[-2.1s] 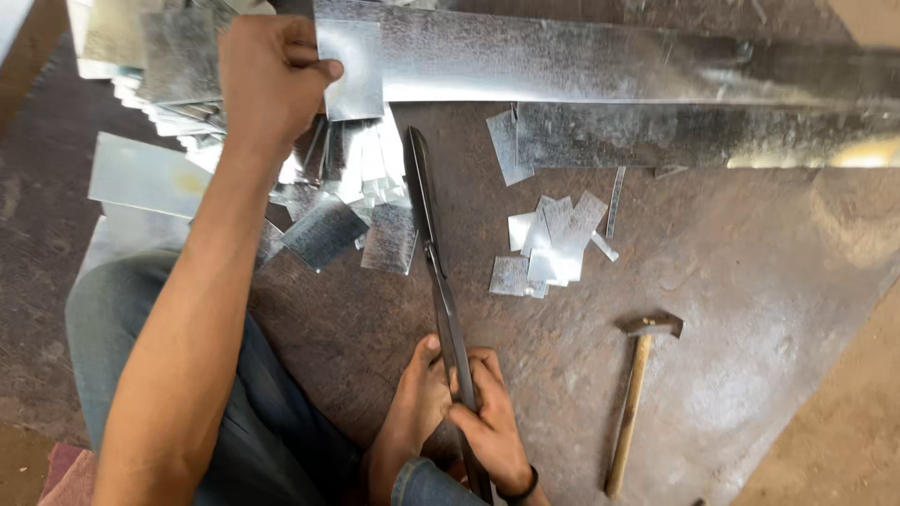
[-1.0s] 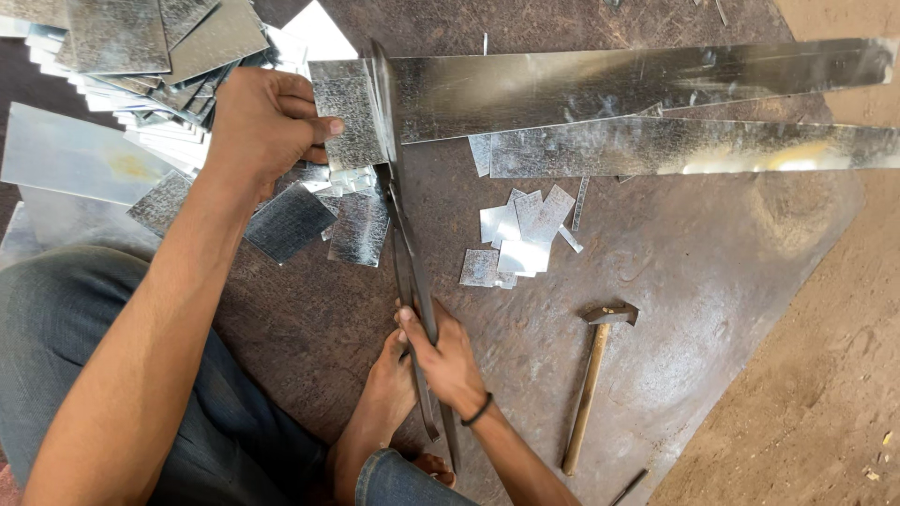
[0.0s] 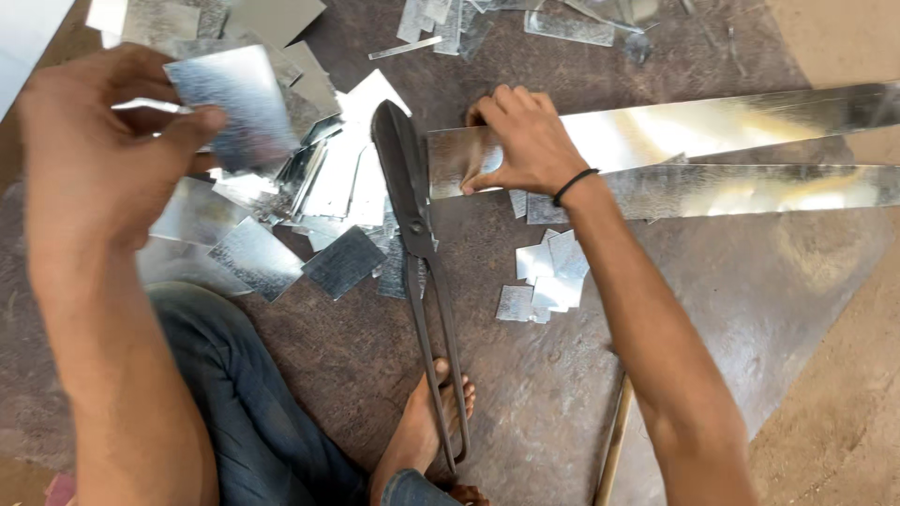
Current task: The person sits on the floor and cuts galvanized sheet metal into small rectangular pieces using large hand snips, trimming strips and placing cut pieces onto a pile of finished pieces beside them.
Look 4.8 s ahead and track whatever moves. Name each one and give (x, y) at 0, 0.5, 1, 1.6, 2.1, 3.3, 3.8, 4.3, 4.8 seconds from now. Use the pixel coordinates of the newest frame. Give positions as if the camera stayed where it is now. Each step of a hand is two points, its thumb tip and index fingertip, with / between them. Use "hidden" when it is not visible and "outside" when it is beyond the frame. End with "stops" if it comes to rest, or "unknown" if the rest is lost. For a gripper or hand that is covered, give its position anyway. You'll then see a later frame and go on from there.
large metal hand snips: (416, 236) (416, 236) (419, 276) (461, 291) (464, 276) (444, 279) stops
long galvanized metal strip: (668, 129) (618, 166) (642, 171) (640, 122) (641, 175) (635, 181) (627, 172) (594, 213) (626, 203)
small rectangular metal template piece: (236, 107) (370, 259) (415, 238) (413, 136) (437, 193) (304, 147) (369, 197) (353, 251) (409, 250)
left hand: (215, 118)/(191, 85) (357, 265)/(339, 274) (405, 239)/(400, 230) (406, 133)/(386, 132) (426, 191)/(424, 187) (281, 141)/(276, 121) (347, 200)/(335, 177) (346, 256)/(333, 247) (394, 251)/(386, 244)
right hand: (461, 194)/(480, 122) (450, 248)/(463, 237) (425, 361)/(444, 345) (488, 440)/(492, 426) (489, 426)/(481, 396) (486, 298)/(497, 271) (469, 191)/(483, 168) (488, 327)/(497, 319) (432, 383)/(470, 345)

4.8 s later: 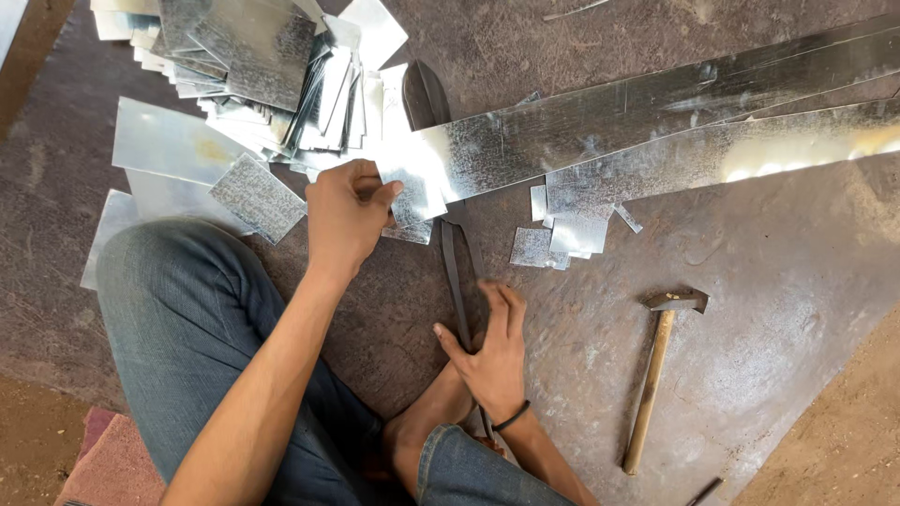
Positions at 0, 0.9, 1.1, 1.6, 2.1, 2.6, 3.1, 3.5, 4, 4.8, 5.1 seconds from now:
large metal hand snips: (450, 225) (472, 228) (471, 205) (469, 190) (458, 203) (425, 199) (425, 199) (425, 199) (455, 208) (458, 189) (460, 179)
long galvanized metal strip: (654, 110) (642, 36) (647, 58) (647, 60) (576, 93) (671, 57) (639, 76) (623, 91) (646, 31) (647, 46) (639, 50)
small rectangular metal template piece: (412, 186) (401, 62) (423, 99) (421, 110) (414, 110) (201, 62) (341, 143) (397, 172) (386, 35) (414, 73) (410, 78)
left hand: (395, 185)/(388, 179) (387, 54)/(377, 52) (408, 92)/(400, 95) (405, 107)/(401, 96) (401, 105)/(391, 92) (175, 58)/(154, 28) (316, 141)/(307, 121) (383, 174)/(379, 166) (359, 4)/(351, 6) (401, 68)/(401, 52) (390, 74)/(383, 55)
right hand: (442, 327)/(482, 288) (485, 382)/(491, 364) (492, 373)/(489, 337) (488, 338)/(487, 313) (463, 304)/(472, 305) (485, 147)/(512, 70) (445, 123)/(462, 83) (486, 231)/(496, 217) (480, 359)/(487, 337) (475, 345)/(489, 324) (482, 344)/(491, 318)

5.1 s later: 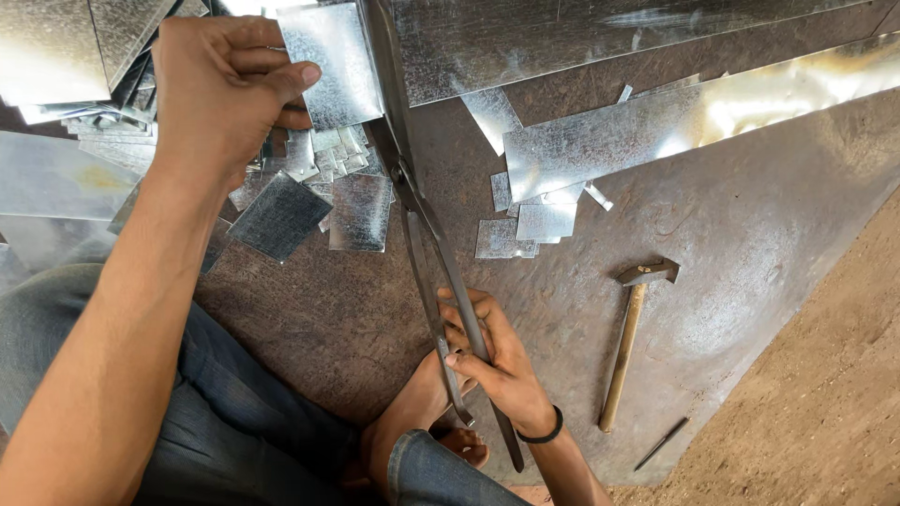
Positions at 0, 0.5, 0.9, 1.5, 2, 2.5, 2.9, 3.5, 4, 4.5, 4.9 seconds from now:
large metal hand snips: (408, 186) (403, 194) (396, 191) (373, 229) (373, 229) (373, 229) (419, 215) (412, 197) (412, 187) (401, 194) (372, 192)
long galvanized metal strip: (605, 28) (578, 36) (502, 62) (623, 5) (563, 79) (576, 80) outside (603, 12) (603, 28) (468, 70) (587, 14)
small rectangular metal template piece: (333, 66) (330, 73) (333, 78) (13, 41) (287, 214) (334, 196) (274, 7) (333, 58) (340, 76) (335, 87) (81, 60)
left hand: (307, 64)/(294, 40) (308, 74)/(302, 57) (303, 76)/(287, 50) outside (263, 214)/(255, 203) (314, 196)/(316, 184) outside (305, 51)/(295, 38) (315, 76)/(305, 50) (317, 79)/(306, 60) (30, 59)/(10, 22)
right hand: (451, 355)/(459, 326) (434, 330)/(439, 306) (418, 311)/(426, 319) (424, 119)/outside (347, 155)/(354, 117) (403, 332)/(428, 300) (466, 389)/(462, 360) (462, 387)/(457, 341) (457, 370)/(461, 335) (429, 318)/(434, 318) (442, 231)/(456, 198)

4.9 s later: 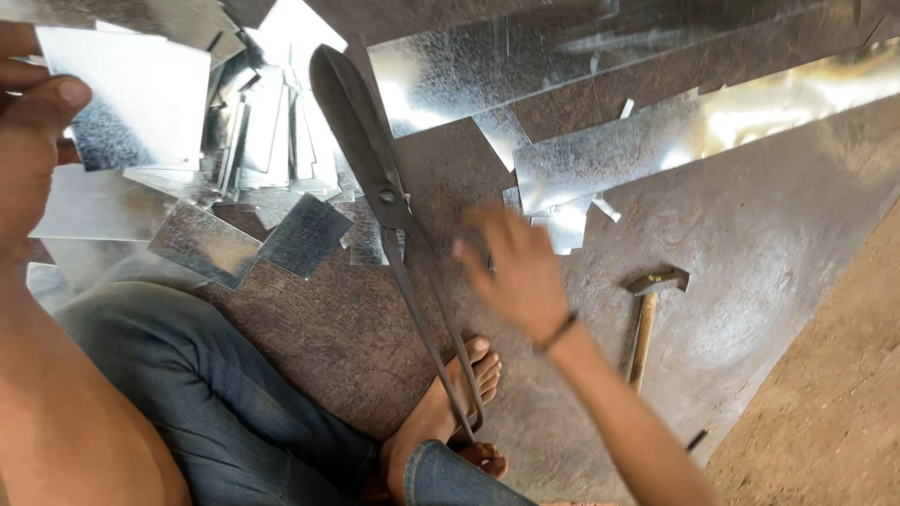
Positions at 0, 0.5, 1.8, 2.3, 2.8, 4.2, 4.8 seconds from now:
large metal hand snips: (390, 204) (390, 204) (390, 204) (431, 240) (430, 217) (371, 209) (371, 209)
long galvanized metal strip: (591, 42) (629, 38) (590, 80) (591, 15) (588, 10) (615, 6) (584, 49)
small rectangular metal template piece: (129, 98) (265, 143) (332, 189) (316, 47) (342, 60) (133, 90) (71, 88)
left hand: (86, 99)/(70, 67) (226, 145)/(226, 130) (315, 206)/(311, 175) (277, 43)/outside (313, 73)/(306, 39) (66, 101)/(51, 68) (11, 103)/outside
right hand: (458, 246)/(471, 214) (431, 117)/(456, 87) (397, 323)/(426, 282) (484, 407)/(481, 380) (479, 384)/(478, 367) (421, 133)/(442, 27) (353, 156)/(376, 128)

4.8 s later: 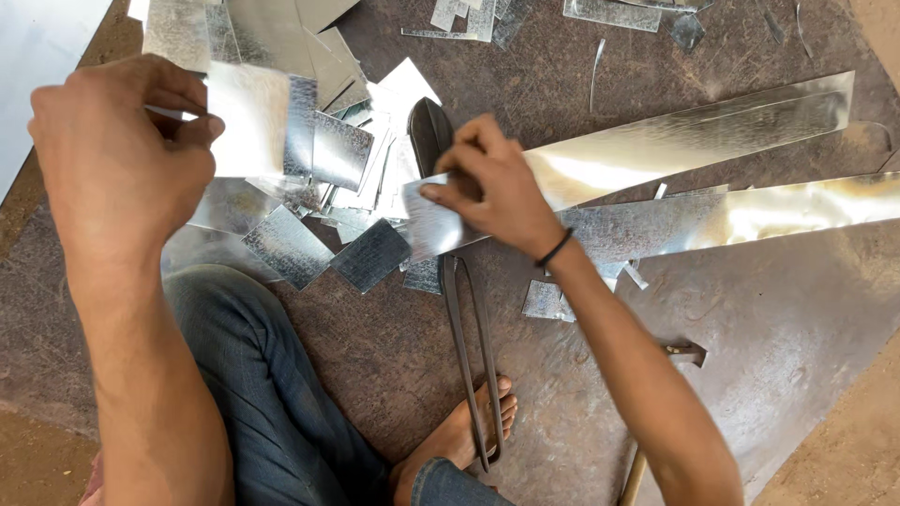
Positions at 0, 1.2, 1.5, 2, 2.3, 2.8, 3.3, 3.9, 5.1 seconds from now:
large metal hand snips: (450, 256) (450, 256) (450, 256) (450, 256) (483, 267) (490, 252) (481, 247) (455, 246) (445, 235)
long galvanized metal strip: (640, 149) (628, 171) (626, 172) (623, 148) (633, 92) (640, 133) (635, 148) (640, 155) (587, 188)
small rectangular metal template piece: (247, 119) (408, 252) (409, 252) (408, 176) (414, 87) (444, 138) (441, 149) (331, 136) (373, 267)
left hand: (204, 124)/(202, 97) (391, 258)/(387, 239) (394, 258)/(390, 243) (387, 186)/(376, 149) (392, 81)/(394, 52) (430, 139)/(432, 119) (427, 152)/(429, 125) (298, 132)/(297, 117) (358, 277)/(351, 266)
right hand: (428, 200)/(450, 180) (427, 293)/(427, 256) (419, 297)/(423, 258) (439, 356)/(470, 323) (496, 423)/(493, 394) (493, 405)/(502, 379) (487, 379)/(485, 345) (471, 359)/(482, 345) (403, 311)/(400, 265)

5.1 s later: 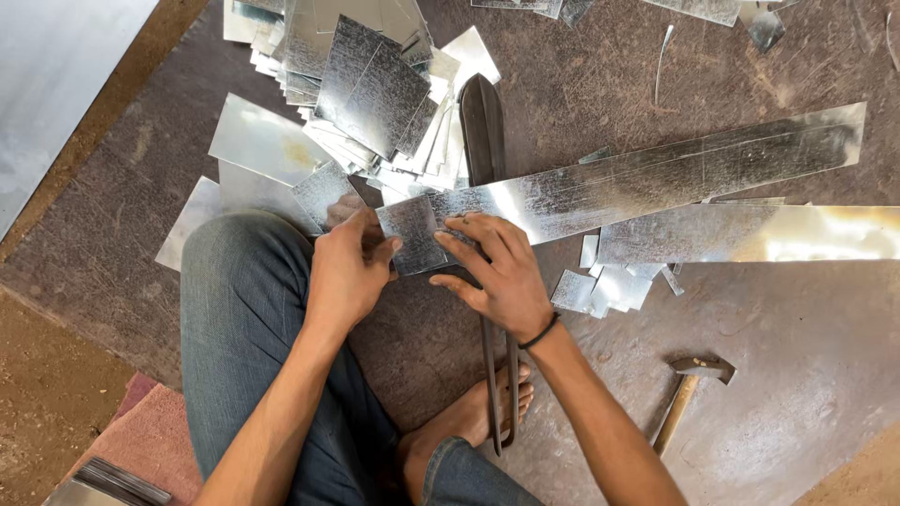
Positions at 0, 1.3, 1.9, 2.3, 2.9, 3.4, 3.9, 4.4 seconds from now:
large metal hand snips: (488, 211) (490, 219) (513, 244) (520, 220) (509, 227) (486, 214) stops
long galvanized metal strip: (640, 180) (698, 78) (696, 100) (699, 127) (682, 150) (698, 149) (724, 154) (732, 156)
small rectangular metal template piece: (412, 235) (473, 51) (485, 91) (489, 118) (485, 134) (405, 112) (330, 81) (408, 168)
left hand: (395, 243)/(389, 231) (453, 48)/outside (469, 93)/(469, 71) (475, 116)/(471, 112) (466, 124)/(464, 106) (376, 90)/(374, 76) (305, 88)/(298, 61) (389, 172)/(381, 170)
right hand: (436, 283)/(440, 235) (499, 317)/(507, 302) (509, 417)/(515, 361) (511, 380)/(517, 335) (500, 324)/(488, 329) (508, 299)/(519, 297) (544, 149)/(570, 124) (551, 206)/(573, 166)

